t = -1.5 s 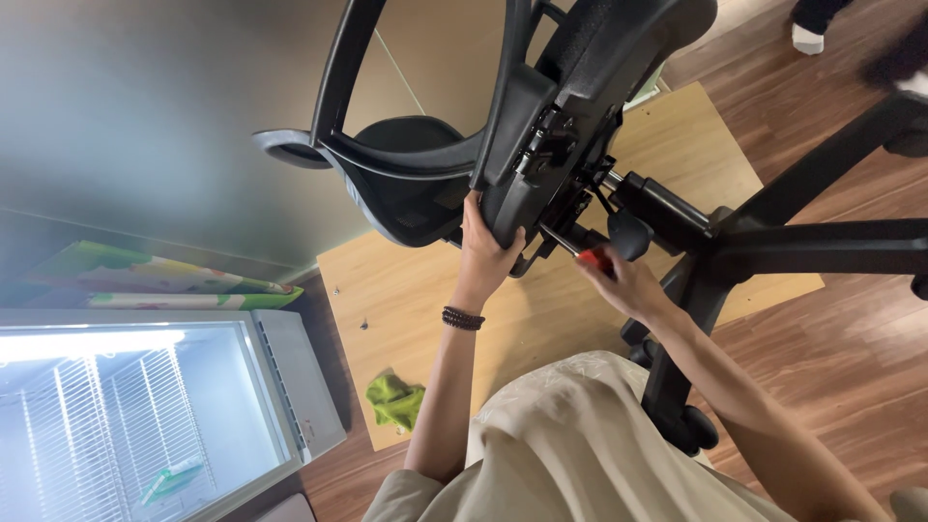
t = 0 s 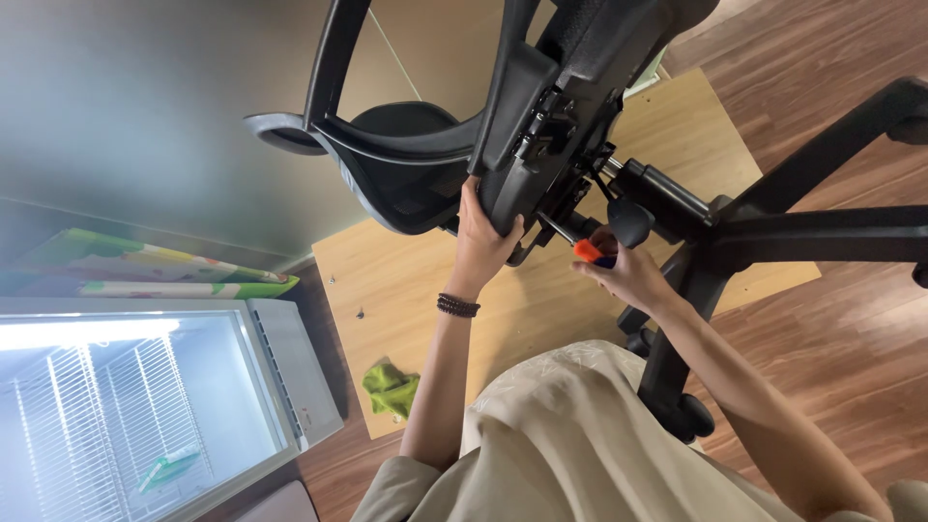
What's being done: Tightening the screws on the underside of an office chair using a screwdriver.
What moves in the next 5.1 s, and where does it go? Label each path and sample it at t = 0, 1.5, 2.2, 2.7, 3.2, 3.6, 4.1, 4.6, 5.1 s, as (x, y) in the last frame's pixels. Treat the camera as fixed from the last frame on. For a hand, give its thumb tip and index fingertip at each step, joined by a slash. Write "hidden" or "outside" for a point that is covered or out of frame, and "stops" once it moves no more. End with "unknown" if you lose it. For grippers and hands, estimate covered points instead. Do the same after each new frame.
orange and blue screwdriver: (586, 251) (589, 243) (590, 243) (586, 243) (592, 236) (588, 238) (586, 240) (627, 285) (851, 361)
left hand: (518, 216)/(480, 170) (521, 211)/(480, 164) (522, 214)/(479, 168) (523, 214)/(476, 165) (520, 216)/(478, 163) (518, 214)/(476, 163) (517, 215)/(475, 162) (518, 213)/(473, 164) (511, 210)/(457, 169)
right hand: (574, 264)/(586, 246) (578, 256)/(597, 242) (581, 257)/(597, 254) (582, 254)/(589, 256) (590, 246)/(595, 231) (583, 248)/(596, 235) (579, 247)/(583, 244) (619, 301)/(627, 284) (799, 330)/(820, 306)

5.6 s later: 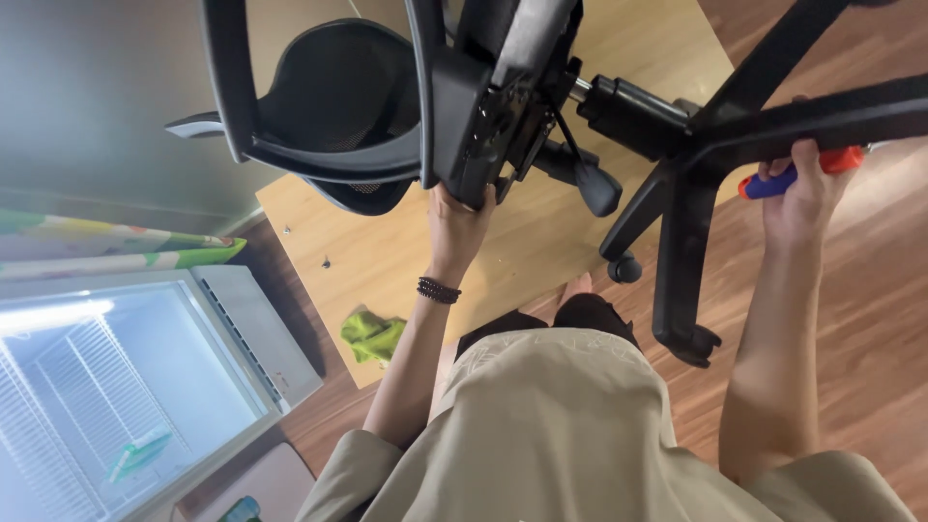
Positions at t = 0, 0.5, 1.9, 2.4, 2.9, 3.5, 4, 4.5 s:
black office chair: (539, 84) (509, 97) (476, 133) (487, 142) (485, 139) (483, 144) (490, 142) (481, 121)
orange and blue screwdriver: (835, 161) (807, 120) (746, 134) (743, 162) (752, 76) (765, 58) (822, 40) (851, 26)
left hand: (489, 187)/(453, 166) (477, 200)/(445, 182) (458, 165)/(387, 156) (471, 83)/(402, 107) (473, 98)/(392, 78) (475, 116)/(391, 73) (478, 81)/(397, 55) unknown
right hand: (800, 138)/(813, 117) (757, 108)/(794, 79) (688, 139)/(729, 89) (698, 174)/(696, 133) (721, 63)/(733, 40) (733, 40)/(724, 40) (778, 24)/(799, 8) (775, 22)/outside

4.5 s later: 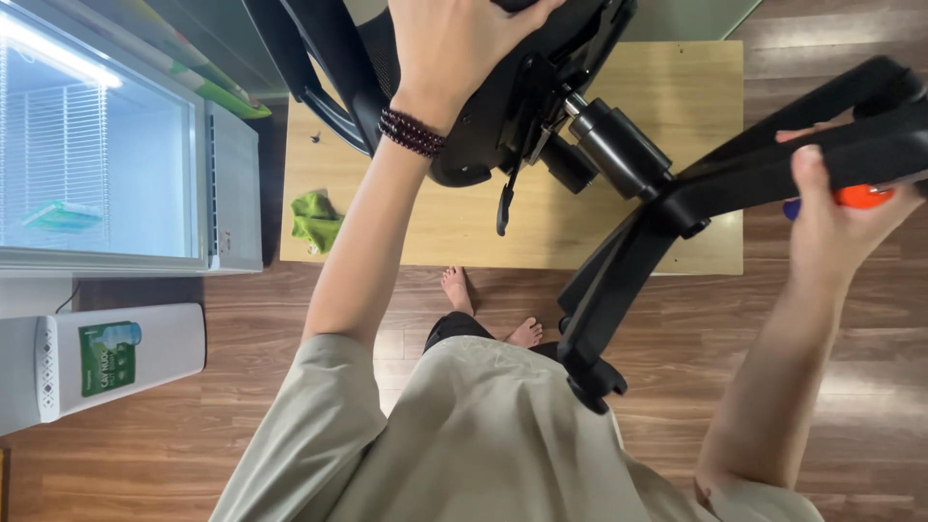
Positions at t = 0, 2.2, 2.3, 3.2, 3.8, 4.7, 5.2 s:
black office chair: (544, 84) (539, 121) (534, 124) (550, 140) (564, 155) (554, 161) (551, 167)
orange and blue screwdriver: (861, 194) hidden hidden (720, 22) (733, 96) (696, 113) (689, 106)

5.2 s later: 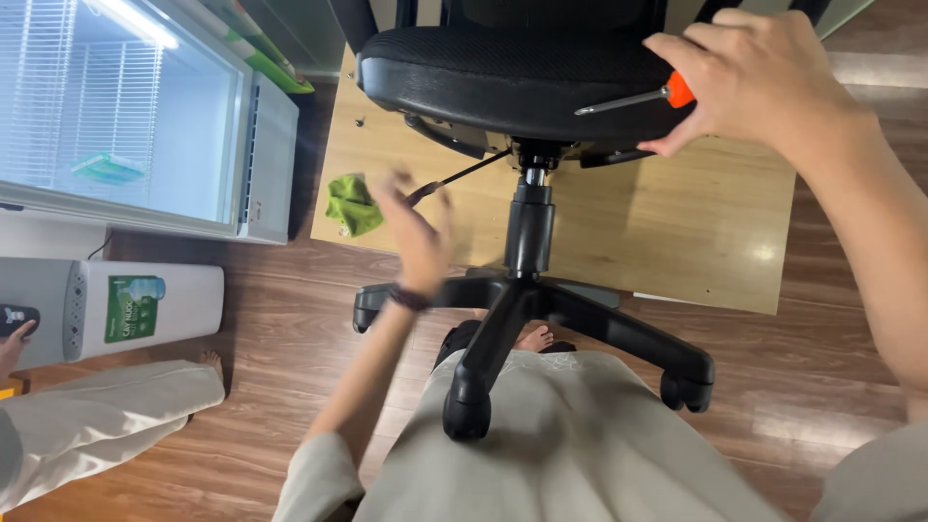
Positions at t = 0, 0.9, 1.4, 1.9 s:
black office chair: (536, 145) (547, 146) (551, 110) (560, 121)
left hand: (447, 184)/(412, 160) (530, 198)/(549, 225) (522, 150)/(547, 204) (504, 221)/(529, 198)
right hand: (660, 169)/(671, 41) (664, 168)/(684, 42) (682, 142)/(734, 77) (697, 118)/(764, 71)

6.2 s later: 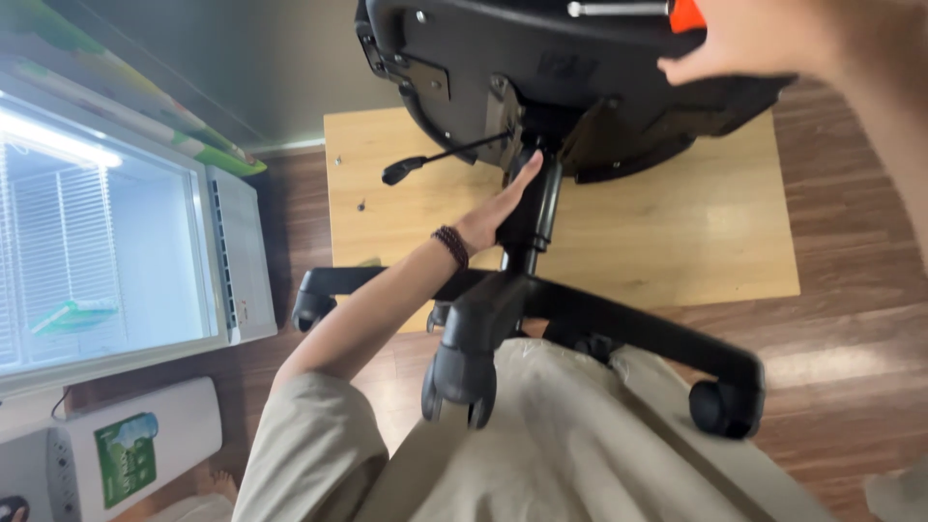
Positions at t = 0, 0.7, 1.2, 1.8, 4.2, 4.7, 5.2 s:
black office chair: (551, 123) (576, 126) (607, 104) (613, 99) stops
orange and blue screwdriver: (684, 13) (748, 59) (796, 34) (798, 49) hidden (712, 153) (716, 147)
left hand: (533, 158)/(551, 192) (543, 177)/(546, 172) (577, 136)/(559, 155) (576, 135)/(553, 155) (373, 205)/(361, 202) (351, 199)/(352, 202) (317, 212)/(317, 214)
right hand: (677, 68)/(721, 31) (722, 103)/outside (753, 98)/(811, 38) (754, 111)/(811, 63) unknown

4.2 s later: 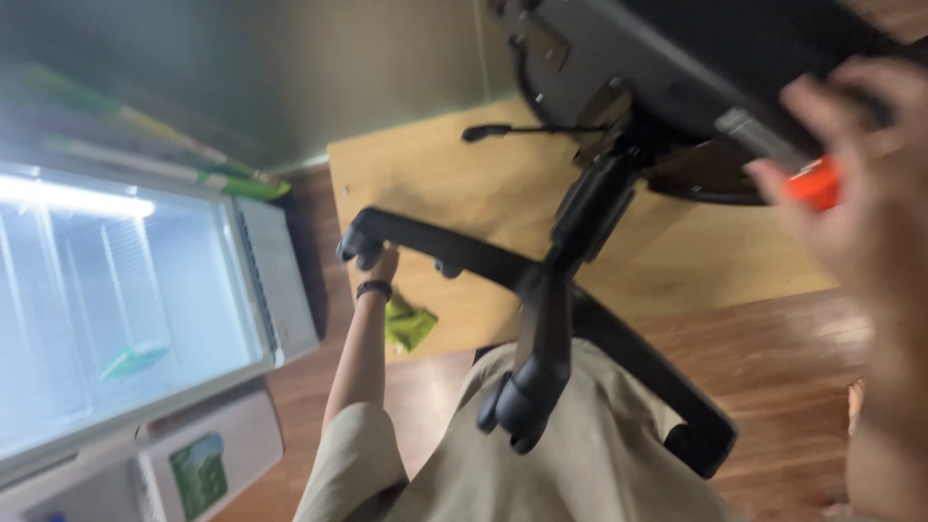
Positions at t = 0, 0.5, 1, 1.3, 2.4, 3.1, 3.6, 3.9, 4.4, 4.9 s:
orange and blue screwdriver: hidden (753, 185) (755, 174) (684, 197) (649, 238) (632, 215) (635, 206) (639, 196) (631, 193) (628, 195)
left hand: (397, 235)/(385, 232) (376, 232)/(377, 235) (344, 249)/(345, 251) (198, 209)/(204, 211) (632, 218)/(633, 208) (645, 190)/(640, 194) (634, 175)/(634, 172) (631, 168)/(634, 165) (627, 169)/(626, 167) (622, 171)/(621, 168)

